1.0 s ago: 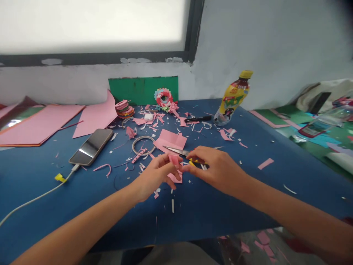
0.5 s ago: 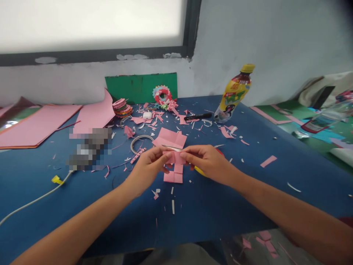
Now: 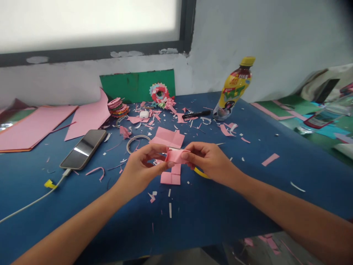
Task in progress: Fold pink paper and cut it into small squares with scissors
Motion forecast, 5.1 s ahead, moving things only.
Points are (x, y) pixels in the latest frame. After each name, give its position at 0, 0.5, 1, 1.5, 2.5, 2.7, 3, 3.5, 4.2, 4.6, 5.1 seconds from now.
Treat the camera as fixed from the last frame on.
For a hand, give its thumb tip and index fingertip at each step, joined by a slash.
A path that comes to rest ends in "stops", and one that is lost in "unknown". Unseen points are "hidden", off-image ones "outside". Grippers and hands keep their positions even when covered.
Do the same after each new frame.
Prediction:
folded pink paper: (176, 156) (175, 162) (172, 155) (175, 151) (167, 202) (166, 179) (175, 150) (177, 147) (169, 159) (174, 182) (173, 179)
small pink paper square: hidden hidden hidden hidden (150, 174) (149, 176) (149, 175) (173, 217) (167, 192) stops
pink paper cuttings: (172, 177) (172, 177) (172, 177) (172, 177) (172, 177) (168, 161) (162, 151) stops
left hand: (174, 166)/(169, 154) (175, 169)/(173, 155) (167, 152)/(168, 161) (169, 153)/(169, 162) (148, 171)/(149, 169) (152, 175)/(152, 166) (154, 176)/(151, 176) (181, 232)/(178, 232) (173, 176)/(171, 167) (169, 173)/(163, 184) (169, 171)/(168, 173)
right hand: (180, 155)/(183, 161) (182, 149)/(188, 161) (179, 157)/(182, 158) (175, 166)/(174, 158) (173, 206)/(162, 200) (169, 185)/(164, 176) (173, 158)/(174, 150) (176, 156)/(176, 148) (174, 165)/(173, 164) (169, 169)/(174, 169) (171, 162)/(174, 169)

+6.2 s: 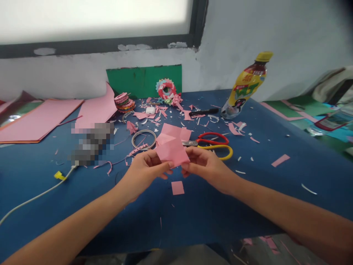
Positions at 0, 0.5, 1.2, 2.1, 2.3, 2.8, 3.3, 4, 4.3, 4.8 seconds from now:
folded pink paper: (173, 152) (177, 153) (175, 157) (181, 166) (178, 162) (177, 169) (181, 158) (162, 144) (161, 144) (158, 142)
left hand: (177, 163)/(176, 160) (176, 170)/(184, 160) (180, 166)/(175, 166) (177, 167)/(179, 164) (176, 164)/(176, 160) (178, 167)/(182, 164) (179, 164)/(179, 164) (157, 146)/(156, 140) (153, 143)/(154, 142) (149, 137)/(154, 138)
right hand: (182, 167)/(178, 159) (184, 158)/(182, 158) (183, 161)/(180, 168) (182, 163)/(177, 163) (181, 162)/(175, 164) (179, 171)/(178, 176) (181, 162)/(181, 175) (205, 141)/(205, 137) (208, 141)/(209, 133) (204, 136)/(193, 143)

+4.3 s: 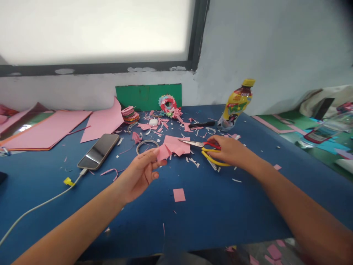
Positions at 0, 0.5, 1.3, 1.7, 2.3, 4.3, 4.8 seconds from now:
red and yellow scissors: (207, 149) (206, 149) (208, 170) (208, 172) (202, 178) hidden hidden
folded pink paper: (163, 153) (158, 151) (154, 149) (159, 154) (163, 162) (166, 188) (166, 188)
left hand: (160, 151)/(160, 151) (156, 146)/(160, 147) (153, 143)/(159, 144) (161, 150)/(162, 153) (172, 168)/(169, 172) unknown
right hand: (207, 151)/(208, 144) (202, 146)/(194, 153) (216, 187)/(202, 185) (216, 177)/(200, 188) (202, 180)/(196, 195) unknown

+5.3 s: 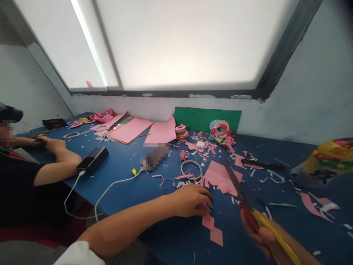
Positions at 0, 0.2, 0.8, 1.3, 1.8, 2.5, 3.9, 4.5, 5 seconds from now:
red and yellow scissors: (251, 213) (248, 212) (248, 211) (248, 210) (241, 206) (243, 205) (254, 203) (250, 203) (249, 203)
small pink paper square: (204, 208) (204, 206) (200, 200) (208, 175) (199, 168) (201, 171) (212, 179) stops
left hand: (210, 217)/(214, 209) (210, 219)/(211, 202) (199, 200)/(201, 199) (211, 172)/(208, 174) (201, 166)/(200, 168) (204, 170)/(205, 169) (213, 180)/(214, 183) stops

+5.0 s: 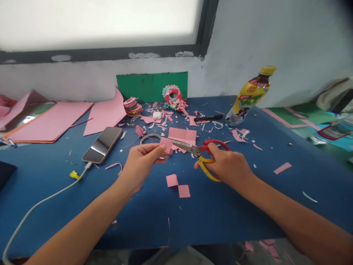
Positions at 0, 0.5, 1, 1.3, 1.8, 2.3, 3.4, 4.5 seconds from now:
red and yellow scissors: (203, 154) (209, 145) (209, 146) (209, 146) (209, 146) (212, 151) (217, 168) (212, 152)
folded pink paper: (172, 180) (172, 180) (173, 182) (171, 178) (171, 179) (163, 165) (160, 145) (183, 160)
small pink paper square: (166, 146) (161, 167) (175, 171) (175, 171) (175, 171) (175, 171) (175, 171) hidden
left hand: (168, 146)/(171, 149) (165, 157)/(164, 148) (176, 181)/(173, 173) (171, 178)/(173, 182) (171, 176)/(173, 180) (164, 169)/(168, 168) (163, 144)/(157, 137) (186, 158)/(178, 152)
right hand: (195, 158)/(209, 151) (202, 147)/(211, 145) (201, 147)/(209, 149) (202, 148)/(209, 151) (202, 148)/(208, 152) (204, 153)/(206, 159) (242, 157)/(222, 187) (187, 166)/(199, 162)

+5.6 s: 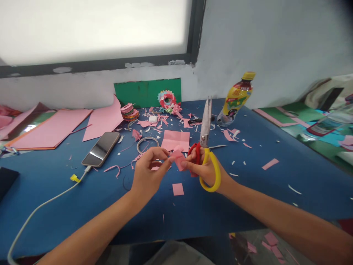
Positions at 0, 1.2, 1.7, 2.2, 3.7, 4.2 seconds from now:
red and yellow scissors: (204, 150) (202, 151) (203, 150) (197, 156) (203, 154) (201, 168)
folded pink paper: (178, 159) (176, 156) (178, 160) (177, 168) (157, 149) (141, 141)
left hand: (176, 159)/(169, 160) (175, 159)/(172, 152) (180, 166)/(175, 158) (186, 171)/(181, 165) (167, 151)/(167, 153) (151, 141)/(150, 145)
right hand: (180, 163)/(190, 163) (180, 161)/(189, 160) (183, 159)/(191, 161) (180, 167)/(186, 170) (225, 154)/(201, 168) (201, 170)/(202, 181)

